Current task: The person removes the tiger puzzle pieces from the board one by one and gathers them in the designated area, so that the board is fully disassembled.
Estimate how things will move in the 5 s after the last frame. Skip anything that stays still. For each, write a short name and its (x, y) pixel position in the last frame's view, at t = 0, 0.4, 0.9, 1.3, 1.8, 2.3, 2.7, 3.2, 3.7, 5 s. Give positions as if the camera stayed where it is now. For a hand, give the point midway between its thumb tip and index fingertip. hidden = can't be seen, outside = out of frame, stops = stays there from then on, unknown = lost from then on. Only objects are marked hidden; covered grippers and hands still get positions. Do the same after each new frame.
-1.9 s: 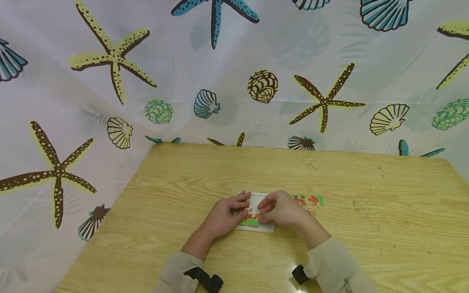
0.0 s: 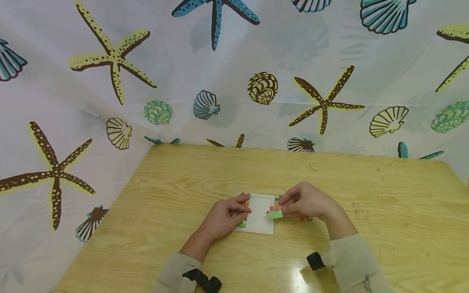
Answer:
orange puzzle piece with wide green edge: (275, 212) (281, 210) (283, 210) (287, 210) (293, 209) (296, 209) (305, 210) (309, 209) (316, 209) (324, 214)
right hand: (264, 201) (269, 199) (271, 199) (276, 200) (280, 198) (283, 199) (289, 199) (293, 198) (300, 199) (306, 205)

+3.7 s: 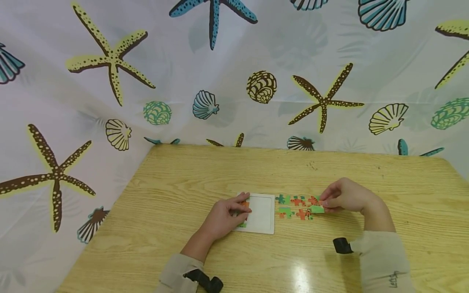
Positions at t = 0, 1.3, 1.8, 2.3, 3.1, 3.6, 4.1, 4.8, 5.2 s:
orange puzzle piece with wide green edge: (317, 208) (324, 213) stops
left hand: (237, 207) (236, 207) (236, 205) (230, 201) stops
right hand: (300, 197) (306, 203) (308, 203) (305, 201) (286, 195) (275, 193) (260, 193) (237, 197) (234, 197)

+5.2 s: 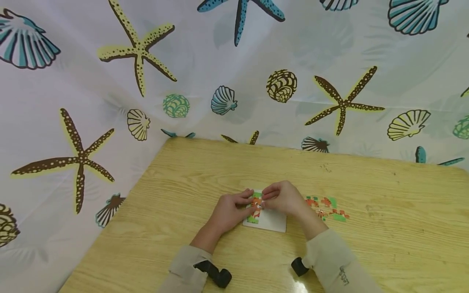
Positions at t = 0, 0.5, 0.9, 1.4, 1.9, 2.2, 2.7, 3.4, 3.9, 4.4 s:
green and orange corner puzzle piece: (256, 197) (257, 196) (257, 196) (261, 197) (262, 199) (264, 201) (269, 203) (278, 207) (285, 212) (290, 217)
right hand: (248, 194) (246, 192) (245, 190) (248, 188) (252, 189) (254, 191) (259, 193) (267, 197) (273, 202) (276, 206)

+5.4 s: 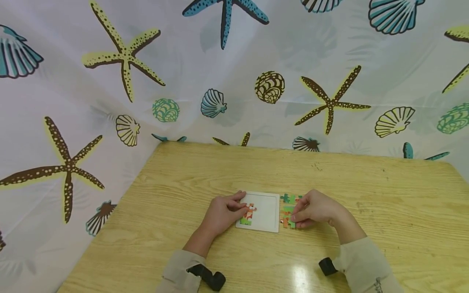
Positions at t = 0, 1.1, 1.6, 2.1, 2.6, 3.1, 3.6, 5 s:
right hand: (274, 211) (276, 215) (276, 212) (273, 211) (267, 210) (259, 206) (252, 203) (241, 200)

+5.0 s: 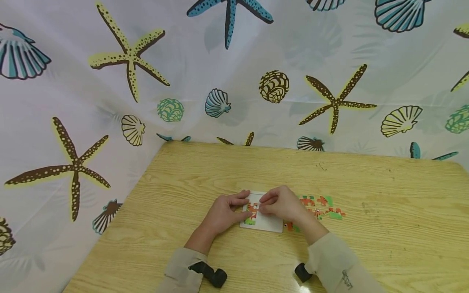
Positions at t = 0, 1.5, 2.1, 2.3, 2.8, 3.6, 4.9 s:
orange and white tiger puzzle piece: (252, 208) (261, 206) (268, 208) (271, 209) (277, 210) (289, 214) (303, 221)
right hand: (245, 200) (252, 197) (258, 199) (260, 200) (266, 202) (275, 205) (288, 211)

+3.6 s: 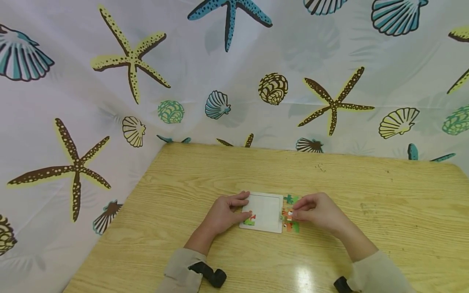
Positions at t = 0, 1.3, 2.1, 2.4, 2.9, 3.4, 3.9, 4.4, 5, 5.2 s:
orange and white tiger puzzle piece: (288, 215) (303, 222) (309, 228) (310, 228) (310, 228) (310, 231) (310, 231) (310, 231) hidden hidden
right hand: (274, 206) (288, 212) (293, 216) (294, 218) (294, 217) (283, 212) (272, 213) (260, 206) (248, 206) (245, 206)

